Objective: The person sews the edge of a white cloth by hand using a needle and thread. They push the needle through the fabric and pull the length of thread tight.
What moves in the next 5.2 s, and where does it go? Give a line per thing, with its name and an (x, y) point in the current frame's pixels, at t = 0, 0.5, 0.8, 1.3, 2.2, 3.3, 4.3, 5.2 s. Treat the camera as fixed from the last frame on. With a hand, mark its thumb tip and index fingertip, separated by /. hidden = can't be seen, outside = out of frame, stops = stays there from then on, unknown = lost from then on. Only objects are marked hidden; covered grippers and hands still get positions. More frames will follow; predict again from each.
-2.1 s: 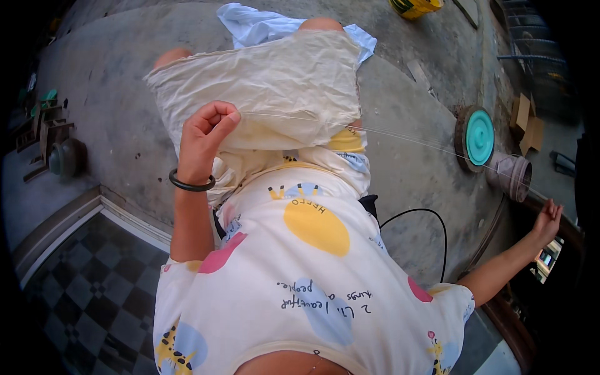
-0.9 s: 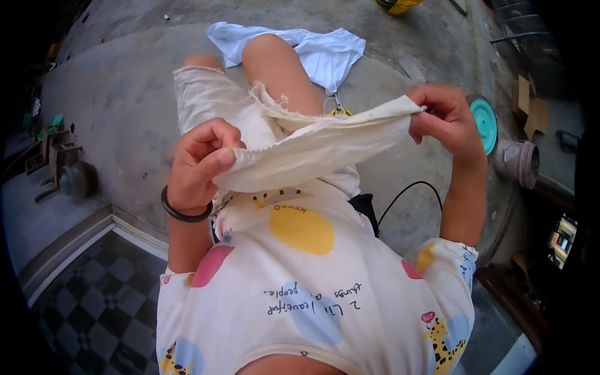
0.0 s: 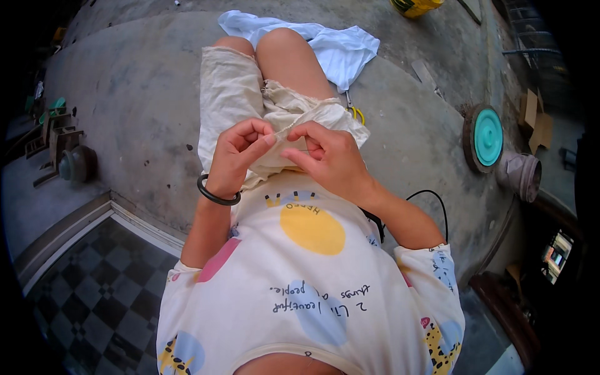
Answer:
off-white frayed cloth: (262, 111) (274, 119) (278, 121) (275, 122) (271, 122) (264, 114) (268, 116) (265, 123)
sewing needle with white thread: hidden (381, 171) (407, 181) hidden hidden hidden hidden hidden
left hand: (272, 135)/(271, 136) (266, 135)/(265, 135) (273, 141)/(272, 140) (272, 154)/(271, 151) (257, 129)/(257, 127) (268, 111)/(271, 92) (272, 128)/(270, 123) (293, 169)/(291, 159)
right hand: (287, 152)/(294, 139) (407, 186)/(409, 185) (439, 206)/(442, 197) (335, 116)/(322, 99) (321, 99)/(320, 87) (307, 104)/(308, 100) (378, 111)/(377, 107) (359, 139)/(356, 130)

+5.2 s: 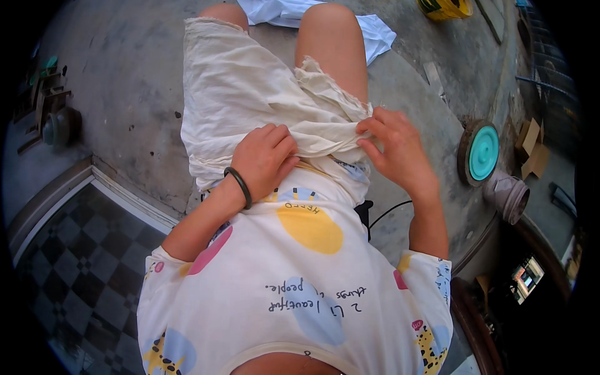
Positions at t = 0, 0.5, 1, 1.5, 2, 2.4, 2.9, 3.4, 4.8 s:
off-white frayed cloth: (267, 105) (267, 104) (265, 102) (263, 99) (261, 98) (261, 94) (261, 94) (266, 98) (266, 101)
left hand: (291, 159)/(290, 150) (297, 152)/(294, 146) (314, 145)/(311, 138) (307, 129)/(308, 126) (317, 135)/(318, 126) (301, 132)/(297, 128) (281, 144)/(274, 141) (282, 140)/(279, 142) (308, 154)/(286, 148)
right hand: (368, 140)/(367, 131) (373, 141)/(378, 140) (379, 133)/(383, 131) (375, 122)/(382, 117) unknown

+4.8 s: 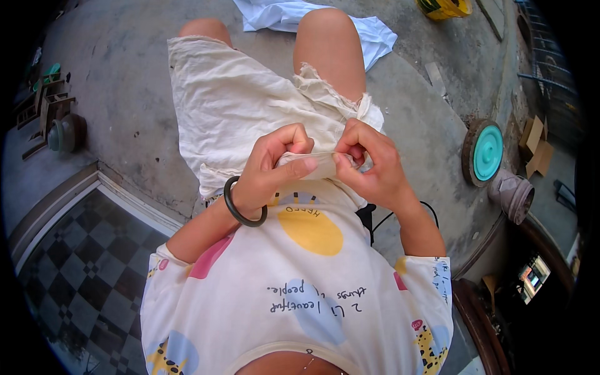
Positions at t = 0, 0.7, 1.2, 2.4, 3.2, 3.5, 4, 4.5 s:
sewing needle with white thread: hidden hidden hidden (329, 143) (323, 138) (319, 140) (321, 149) (321, 152)
left hand: (308, 162)/(286, 157) (313, 156)/(314, 152) (301, 159)/(300, 155) (306, 144)/(304, 139) (307, 146)/(306, 140) (306, 146)/(307, 140) (308, 146)/(306, 142) (312, 149)/(309, 147)
right hand: (338, 156)/(345, 152) (337, 155)/(339, 144) (348, 154)/(349, 149) (338, 147)/(342, 147) (334, 146)/(333, 137) (331, 146)/(321, 128) (333, 153)/(327, 146) (329, 155)/(328, 153)

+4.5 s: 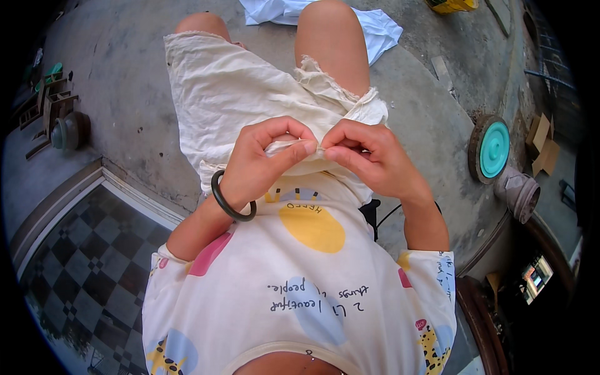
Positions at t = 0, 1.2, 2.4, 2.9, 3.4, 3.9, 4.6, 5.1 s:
right hand: (330, 152)/(329, 150) (335, 144)/(338, 142) (338, 145)/(339, 142) (339, 148)/(338, 146) (335, 153)/(335, 150) (336, 148)/(339, 146) (335, 144)/(331, 137) (334, 151)/(331, 149)

